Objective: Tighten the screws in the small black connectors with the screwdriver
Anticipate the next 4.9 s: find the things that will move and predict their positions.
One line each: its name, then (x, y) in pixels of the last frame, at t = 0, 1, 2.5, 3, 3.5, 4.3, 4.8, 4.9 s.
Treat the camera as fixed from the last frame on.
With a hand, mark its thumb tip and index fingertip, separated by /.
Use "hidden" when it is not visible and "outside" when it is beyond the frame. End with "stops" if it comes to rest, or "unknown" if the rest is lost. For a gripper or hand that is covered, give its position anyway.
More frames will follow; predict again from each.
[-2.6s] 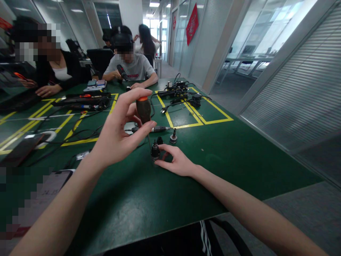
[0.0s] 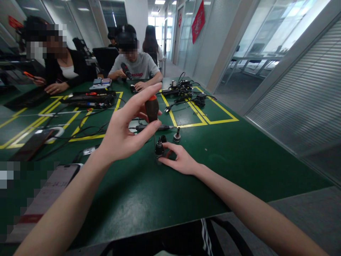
orange and black screwdriver: (152, 115) (153, 115) (146, 113) (147, 116) (145, 121) (148, 113) (153, 113) (152, 112)
left hand: (160, 125)/(162, 86) (160, 128)/(165, 86) (160, 113)/(154, 126) (148, 116)/(151, 131) (149, 119)/(151, 136) (151, 115)/(155, 128) (160, 120)/(157, 125) (161, 122)/(156, 125)

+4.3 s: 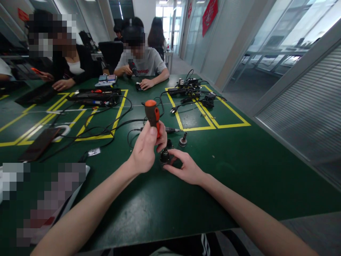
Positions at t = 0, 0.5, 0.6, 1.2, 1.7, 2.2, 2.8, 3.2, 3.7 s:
orange and black screwdriver: (155, 122) (160, 121) (159, 120) (158, 130) (148, 125) (148, 126) (159, 119) (156, 122) (159, 121)
left hand: (159, 126)/(161, 137) (167, 130)/(164, 133) (168, 131)/(163, 133) (170, 135)/(160, 137) (168, 129)/(163, 108) (170, 130)/(150, 101) (170, 131)/(166, 99) (168, 136)/(166, 96) (167, 137)/(168, 93)

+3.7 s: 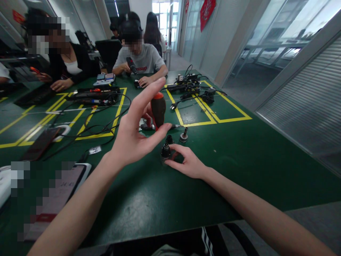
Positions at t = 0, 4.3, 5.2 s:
left hand: (167, 132)/(167, 82) (165, 125)/(170, 82) (164, 123)/(168, 74)
right hand: (165, 162)/(162, 151) (178, 160)/(172, 144) (168, 165)/(162, 147)

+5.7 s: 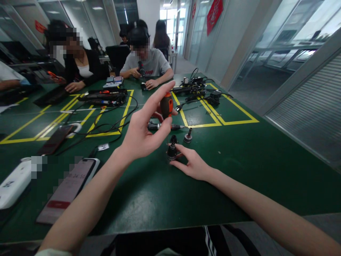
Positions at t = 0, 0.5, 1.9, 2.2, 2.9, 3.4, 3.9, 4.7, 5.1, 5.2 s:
left hand: (174, 121)/(181, 84) (177, 126)/(185, 81) (174, 126)/(179, 95) (165, 127)/(183, 95) (173, 130)/(179, 86) (172, 129)/(180, 87) (163, 128)/(181, 88) (164, 129)/(182, 93) (167, 129)/(182, 95) (167, 128)/(182, 95)

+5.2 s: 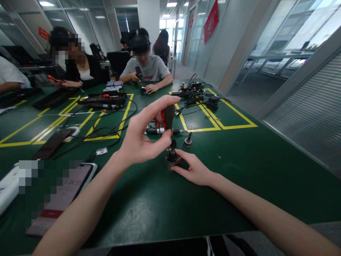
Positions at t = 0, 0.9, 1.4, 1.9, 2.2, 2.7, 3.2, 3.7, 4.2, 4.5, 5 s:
left hand: (168, 133)/(183, 100) (170, 133)/(187, 94) (173, 133)/(185, 92) (170, 134)/(186, 94) (167, 134)/(185, 93) (166, 133)/(185, 95) (171, 134)/(188, 96) (170, 133)/(186, 98) (171, 134)/(189, 96) (173, 135)/(188, 92) (177, 137)/(183, 94)

